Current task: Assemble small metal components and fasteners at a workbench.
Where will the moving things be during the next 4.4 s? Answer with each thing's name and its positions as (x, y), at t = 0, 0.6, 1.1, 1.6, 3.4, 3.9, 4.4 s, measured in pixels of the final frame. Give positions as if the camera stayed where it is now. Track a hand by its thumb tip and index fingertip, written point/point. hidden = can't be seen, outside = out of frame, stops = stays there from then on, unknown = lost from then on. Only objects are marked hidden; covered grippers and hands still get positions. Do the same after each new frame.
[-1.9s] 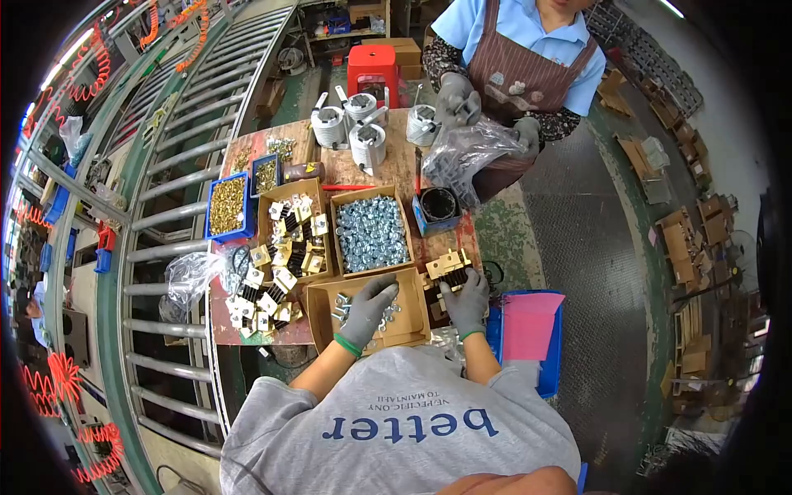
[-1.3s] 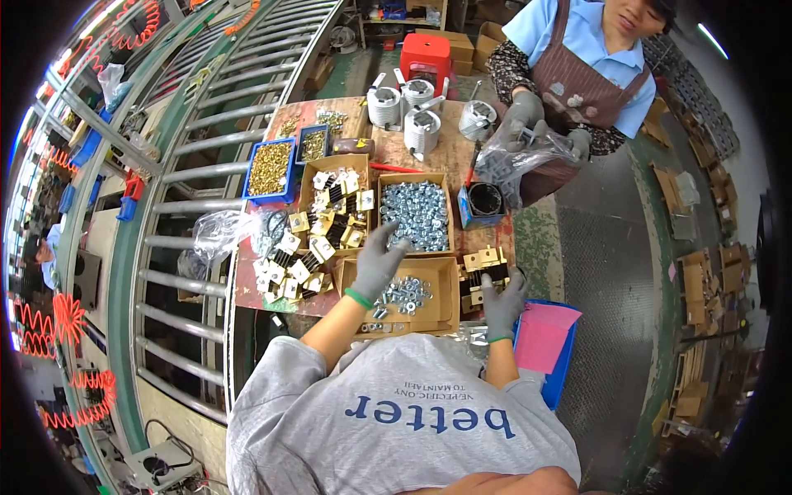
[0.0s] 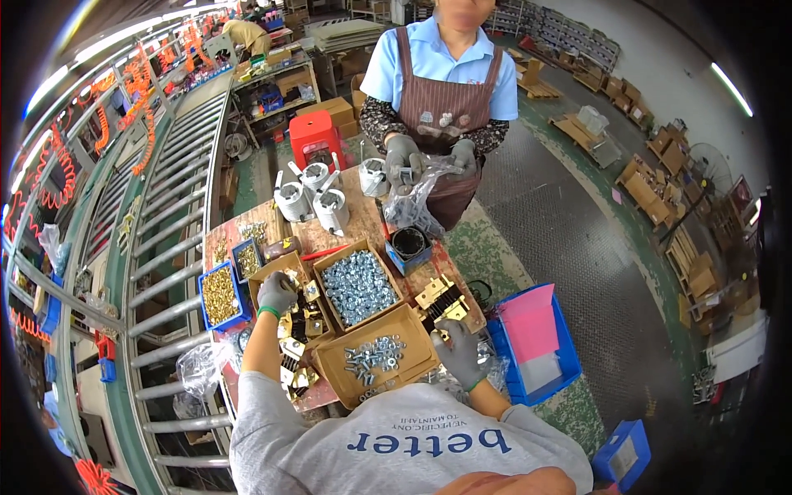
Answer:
brass shunt with black center: (288, 286) (330, 335) (376, 361) (378, 361) (376, 355) (374, 361) (375, 363)
left hand: (292, 298)/(286, 280) (327, 330)/(333, 321) (391, 370)/(372, 343) (390, 371)/(374, 345) (385, 363)/(369, 339) (382, 367)/(364, 344) (381, 367)/(363, 345)
right hand: (434, 336)/(439, 327) (370, 348)/(371, 333) (384, 349)/(390, 347) (387, 351)/(390, 344) (379, 348)/(381, 342) (379, 344)/(380, 348) (381, 350)/(381, 344)

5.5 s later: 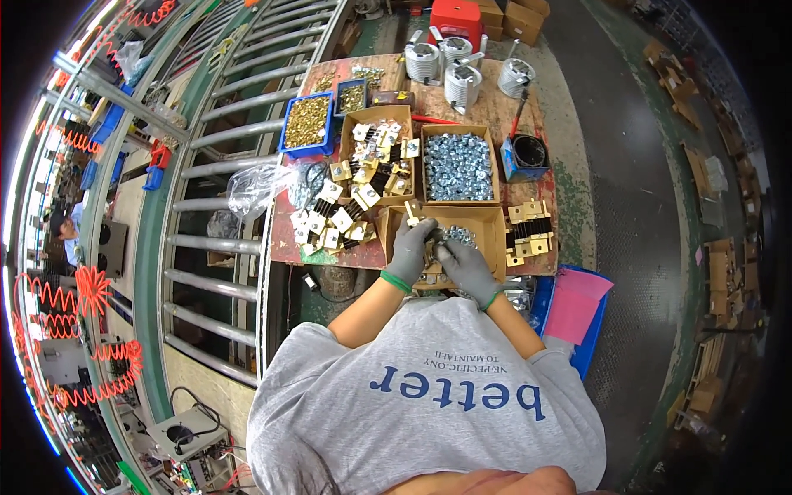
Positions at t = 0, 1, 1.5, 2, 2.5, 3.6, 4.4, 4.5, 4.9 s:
brass shunt with black center: (421, 230) (424, 221) (424, 221) (426, 222) (425, 216) (456, 228) (556, 225) (552, 221) (550, 216)
left hand: (429, 221)/(428, 217) (437, 213)/(424, 194) (437, 212)/(426, 196) (439, 212)/(426, 192) (429, 208)/(430, 204) (461, 226)/(463, 220) (424, 213)/(419, 201) (411, 209)/(404, 197) (375, 208)/(354, 184)
right hand: (438, 248)/(444, 250) (441, 255)/(443, 246) (441, 252)/(445, 241) (447, 237)/(446, 240) (450, 237)/(453, 227) (450, 247)/(450, 236) (550, 217)/(549, 217) (553, 212)/(554, 211) (550, 217)/(552, 211)

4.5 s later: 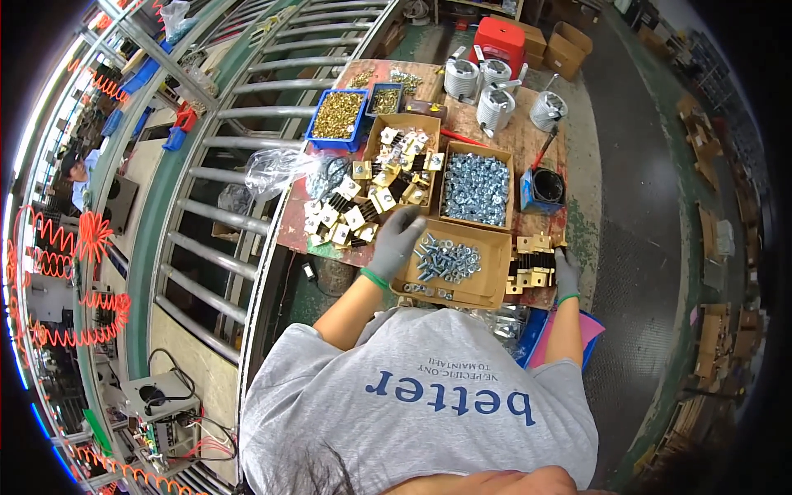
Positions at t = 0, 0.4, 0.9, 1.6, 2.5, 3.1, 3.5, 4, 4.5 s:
brass shunt with black center: (557, 256) (555, 251) (550, 234) (532, 220) (541, 226) stops
brass shunt with black center: (370, 212) (377, 203) (373, 203) (379, 204) (439, 254) (444, 259) stops
left hand: (424, 220)/(419, 207) (388, 213)/(372, 185) (381, 215)/(374, 190) (380, 193)/(390, 191) (449, 258)/(439, 228) (450, 263)/(442, 233) stops
right hand: (560, 248)/(560, 247) (555, 252)/(559, 247) (557, 238)/(557, 227) (544, 214)/(540, 205) (452, 250)/(451, 246) (457, 255)/(452, 251) stops

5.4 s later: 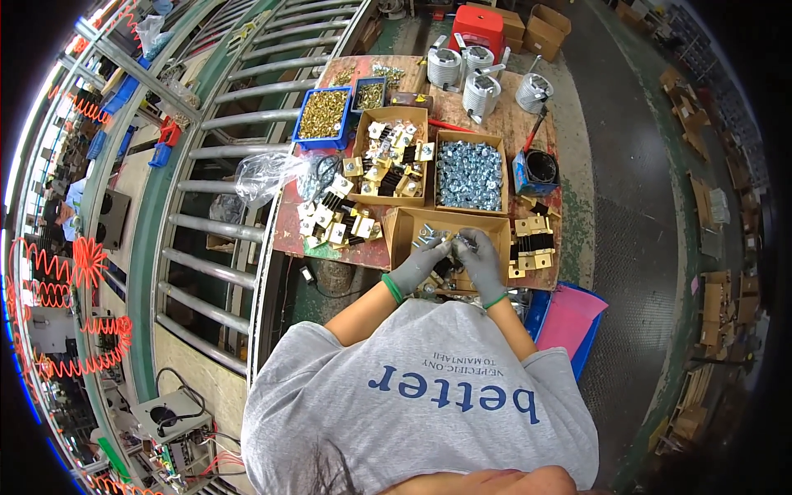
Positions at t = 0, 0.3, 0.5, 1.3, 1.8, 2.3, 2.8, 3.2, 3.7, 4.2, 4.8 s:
brass shunt with black center: (442, 262) (437, 257) (431, 233) (436, 223) (434, 224) (437, 223) (433, 221) (432, 222) (437, 224) (441, 225) (515, 221)
left hand: (449, 243)/(452, 238) (442, 235)/(450, 239) (433, 212)/(440, 212) (445, 213)/(433, 193) (443, 214)/(430, 196) (446, 215)/(430, 194) (443, 211)/(430, 193) (441, 210)/(428, 192) (428, 206)/(438, 207) (431, 206)/(440, 207) (447, 218)/(448, 204)
right hand: (458, 241)/(462, 234) (475, 240)/(471, 242) (441, 256)/(440, 259) (448, 259)/(450, 253) (449, 255)/(451, 249) (448, 251)/(449, 251) (452, 252)/(450, 244) (454, 253)/(452, 244) (454, 246)/(462, 237) (462, 246)/(463, 237) (510, 226)/(518, 213)

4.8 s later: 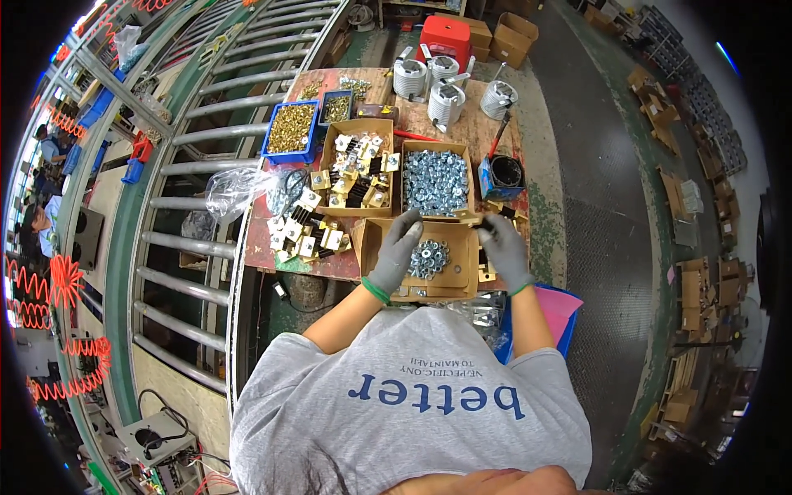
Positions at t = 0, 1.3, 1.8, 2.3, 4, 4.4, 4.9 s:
brass shunt with black center: (484, 226) (499, 207) (495, 216) (492, 227) stops
brass shunt with black center: hidden hidden hidden (354, 175) (417, 258) (429, 257) (421, 253)
left hand: (416, 226)/(417, 213) (394, 235)/(399, 226) (390, 224)/(391, 217) (356, 178)/(355, 161) (419, 281)/(408, 236) (427, 271)/(421, 237) (419, 263)/(414, 238)
right hand: (479, 232)/(487, 218) (495, 190)/(494, 185) (504, 206)/(501, 197) (540, 244)/(535, 233) (429, 247)/(425, 256) (440, 240)/(432, 253) (433, 246)/(434, 241)

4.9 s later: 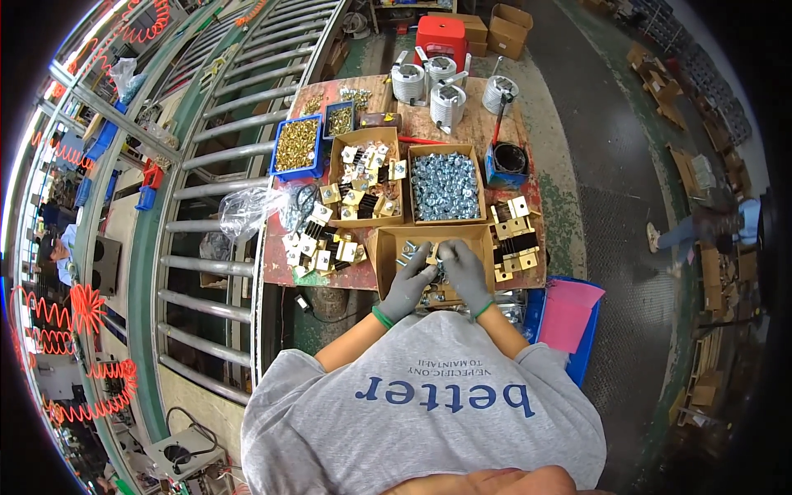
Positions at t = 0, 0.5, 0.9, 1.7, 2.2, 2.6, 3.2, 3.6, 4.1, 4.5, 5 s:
brass shunt with black center: (434, 257) (434, 262) (435, 259) (433, 260) (430, 263) (427, 274) (415, 244) (418, 237) stops
left hand: (433, 267)/(426, 243) (434, 268)/(430, 246) (434, 266)/(430, 245) (431, 266)/(426, 246) (429, 265)/(430, 248) (423, 261)/(427, 245) (422, 240)/(411, 222) (426, 236)/(406, 211) stops
right hand: (444, 249)/(446, 244) (443, 254)/(446, 248) (447, 249)/(449, 245) (440, 256)/(442, 248) (445, 251)/(444, 249) (444, 251)/(451, 248) (427, 269)/(435, 274) (433, 272)/(434, 264) (435, 265)/(438, 257) stops

